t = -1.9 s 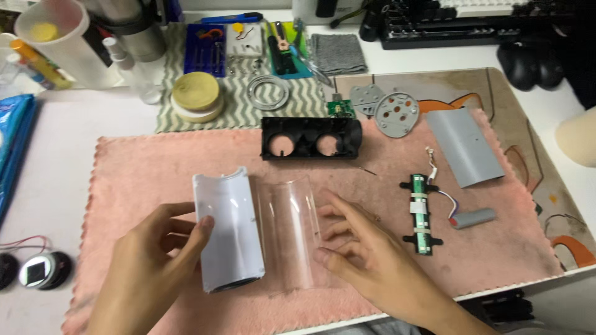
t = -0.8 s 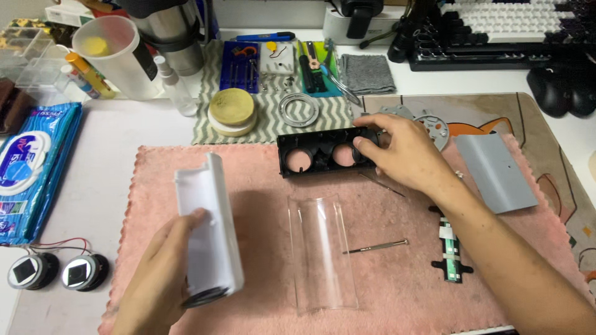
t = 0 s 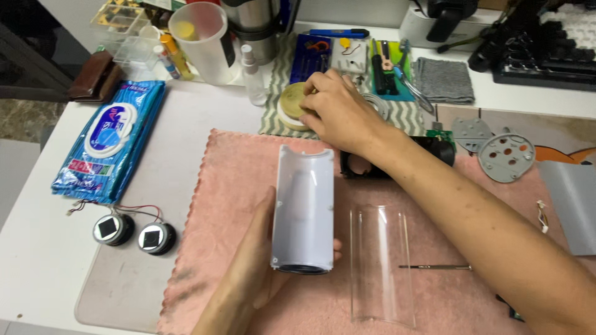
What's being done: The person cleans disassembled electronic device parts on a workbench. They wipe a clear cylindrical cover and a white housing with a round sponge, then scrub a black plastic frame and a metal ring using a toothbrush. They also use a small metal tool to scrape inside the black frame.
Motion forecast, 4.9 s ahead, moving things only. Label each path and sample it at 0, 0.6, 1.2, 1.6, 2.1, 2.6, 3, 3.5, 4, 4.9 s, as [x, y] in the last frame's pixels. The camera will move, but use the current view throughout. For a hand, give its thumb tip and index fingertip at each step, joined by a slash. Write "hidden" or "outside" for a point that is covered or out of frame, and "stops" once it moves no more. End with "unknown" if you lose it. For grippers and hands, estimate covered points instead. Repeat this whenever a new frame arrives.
white half-cylinder housing: [304, 209] [306, 205] [291, 211] [275, 186] [288, 196] [281, 204] [280, 201] [258, 194] [251, 190] [238, 191]
clear curved plastic cover: [382, 266] [382, 266] [382, 266] [382, 266] [382, 266] [382, 266] [382, 266] [382, 266] [382, 266] [340, 229]
round olive-yellow sponge: [295, 99] [340, 95] [283, 165] [276, 201] [331, 241] [340, 105] [311, 106] stops
black plastic frame with two holes: [400, 158] [400, 158] [400, 158] [400, 158] [400, 158] [400, 158] [400, 158] [387, 160] [375, 162] [375, 157]
left hand: [270, 192]/[328, 214] [273, 192]/[329, 214] [256, 193]/[272, 169] [243, 191]/[253, 154] [256, 199]/[263, 150] [242, 186]/[308, 190] [241, 182]/[311, 196] [225, 178]/[255, 167] [225, 176]/[218, 216] [288, 224]/[288, 174]
right hand: [302, 118]/[304, 117] [367, 74]/[352, 80] [288, 187]/[276, 157] [284, 244]/[265, 233] [341, 230]/[310, 240] [347, 105]/[342, 82] [341, 86]/[339, 70] [404, 201]/[380, 141] [388, 197]/[375, 140] [360, 222]/[355, 147]

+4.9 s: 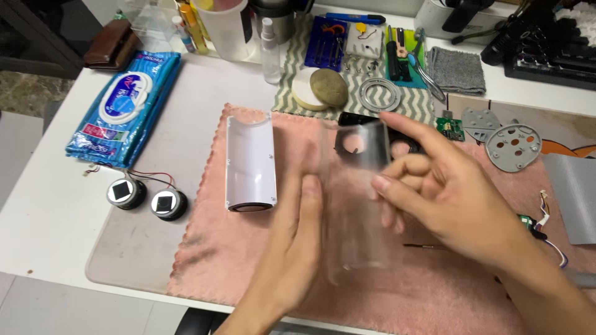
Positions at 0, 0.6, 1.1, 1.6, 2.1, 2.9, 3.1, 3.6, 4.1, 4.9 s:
clear curved plastic cover: [357, 200] [346, 204] [366, 207] [356, 205] [376, 237] [380, 226] [371, 220] [375, 213] [362, 219] [380, 258]
round olive-yellow sponge: [329, 87] [333, 94] [365, 155] [345, 238] [373, 170] [382, 192] [362, 273] [363, 228] [455, 216] [428, 176]
left hand: [312, 187]/[308, 146] [311, 183]/[358, 184] [326, 186]/[389, 195] [316, 193]/[371, 197] [347, 207]/[359, 158] [361, 210]/[359, 162] [350, 202]/[346, 156] [355, 215]/[344, 165] [328, 196]/[327, 158] [352, 207]/[400, 194]
right hand: [379, 192]/[377, 121] [338, 96]/[310, 73] [384, 183]/[366, 157] [347, 292]/[340, 289] [389, 217]/[362, 183] [391, 243]/[360, 221] [396, 303]/[361, 295] [377, 262]/[358, 220] [490, 237]/[476, 219] [465, 205]/[435, 177]

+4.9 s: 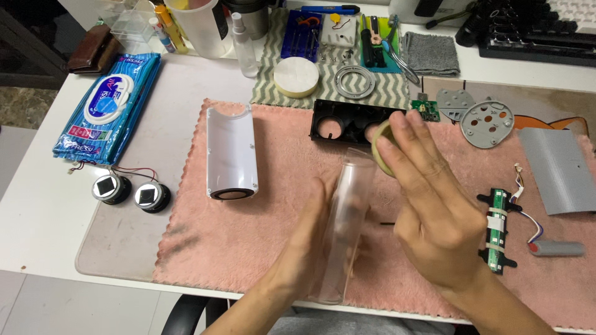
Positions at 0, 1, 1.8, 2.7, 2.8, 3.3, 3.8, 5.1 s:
white half-cylinder housing: [232, 152] [232, 152] [232, 152] [232, 152] [232, 152] [342, 208] [308, 189] [235, 178]
clear curved plastic cover: [343, 228] [334, 208] [320, 202] [250, 139] stops
round olive-yellow sponge: [384, 147] [345, 149] [335, 179] [416, 209] [408, 212] [370, 146] [343, 232] [390, 200]
left hand: [314, 182]/[367, 170] [308, 176]/[347, 166] [298, 169]/[334, 162] [270, 149]/[182, 107] [258, 155]/[184, 112] [327, 206]/[327, 157] [282, 177]/[318, 192] [210, 165]/[258, 154]
right hand: [419, 172]/[385, 146] [362, 196]/[341, 162] [349, 218]/[338, 187] [443, 202]/[418, 186] [434, 203]/[404, 193] [379, 176]/[388, 135] [347, 247]/[317, 222] [411, 211]/[392, 185]

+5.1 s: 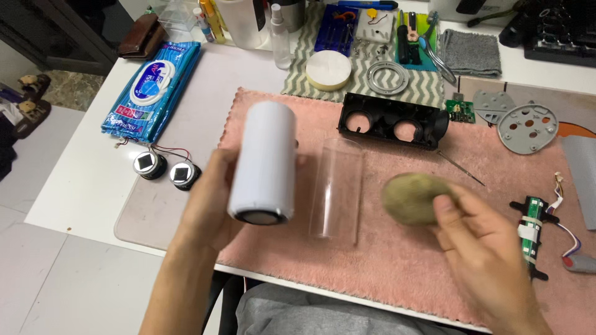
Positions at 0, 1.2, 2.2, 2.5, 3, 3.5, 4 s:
white half-cylinder housing: [264, 163] [344, 168] [328, 140] stops
round olive-yellow sponge: [415, 198] outside [573, 155] [575, 155] [546, 165] [514, 181] [455, 183]
black plastic frame with two holes: [393, 121] [393, 121] [406, 122] [441, 102] [431, 167] [396, 218] [393, 240]
left hand: [242, 149]/[287, 143] [366, 208]/[320, 135] [362, 152]/[409, 81] [429, 157]/[407, 97] [409, 162]/[417, 146] [367, 178]/[413, 202] [377, 197]/[431, 216]
right hand: [437, 211]/[419, 184] outside outside/[595, 136] outside/[588, 137] [583, 173]/[562, 147] [547, 182]/[524, 164] [468, 182]/[468, 158]

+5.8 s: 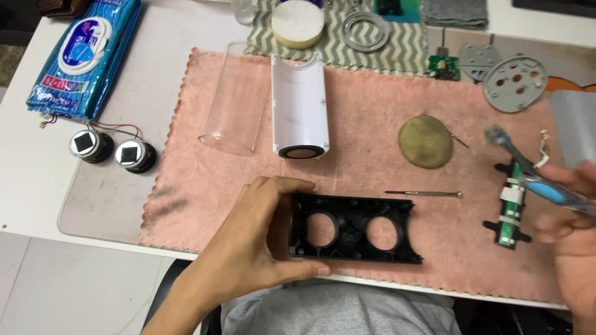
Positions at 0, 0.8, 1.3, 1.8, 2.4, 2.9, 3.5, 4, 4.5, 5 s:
black plastic frame with two holes: [354, 229] [365, 167] [397, 177] [353, 176] [324, 222] [323, 224] [323, 221] [323, 222] [321, 224] [319, 224]
blue and gray toothbrush: [545, 188] [453, 258] [477, 242] [463, 263] [461, 254] [448, 237] [458, 213] [441, 209] [430, 223] [427, 225]
left hand: [327, 276]/[313, 196] [362, 246]/[301, 189] [327, 184]/[351, 192] [331, 207]/[334, 146] [355, 252]/[356, 185] [352, 253]/[352, 182] [351, 241]/[352, 187] [356, 252]/[355, 179] [353, 256]/[354, 180] [352, 254]/[350, 177]
right hand: [593, 204]/[548, 171] [493, 271]/[447, 236] [503, 243]/[426, 212] [410, 252]/[411, 242] [416, 260]/[422, 262] [418, 243]/[414, 242] [433, 232]/[406, 224] [404, 228]/[397, 215] [388, 237]/[381, 230] [384, 231]/[380, 227]

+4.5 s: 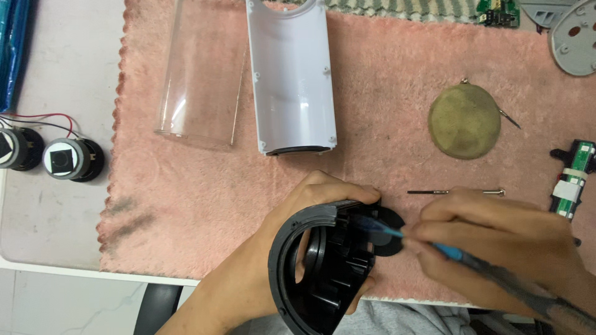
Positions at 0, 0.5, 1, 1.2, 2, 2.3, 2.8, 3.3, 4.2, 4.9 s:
black plastic frame with two holes: [324, 262] [321, 259] [425, 277] [408, 267] [417, 248] [408, 270] [387, 257] [393, 238] [385, 201] [398, 200]
blue and gray toothbrush: [475, 264] [471, 279] outside [517, 323] outside [582, 312] [545, 281] [564, 276] [556, 264] [543, 289]
left hand: [367, 305]/[368, 200] [365, 293]/[362, 194] [401, 320]/[404, 185] [391, 255]/[423, 227] [393, 245]/[439, 189] [408, 269]/[433, 231] [389, 241]/[380, 275] [388, 234]/[406, 221] [384, 214]/[385, 167] [392, 215]/[400, 167]
right hand: [408, 256]/[398, 249] [406, 261]/[400, 256] [448, 324]/[443, 313] [465, 326]/[441, 308] [517, 320]/[524, 325] [490, 303]/[469, 282] [473, 275]/[465, 265] [486, 265]/[483, 257] [484, 241]/[488, 253] [463, 250]/[468, 242]

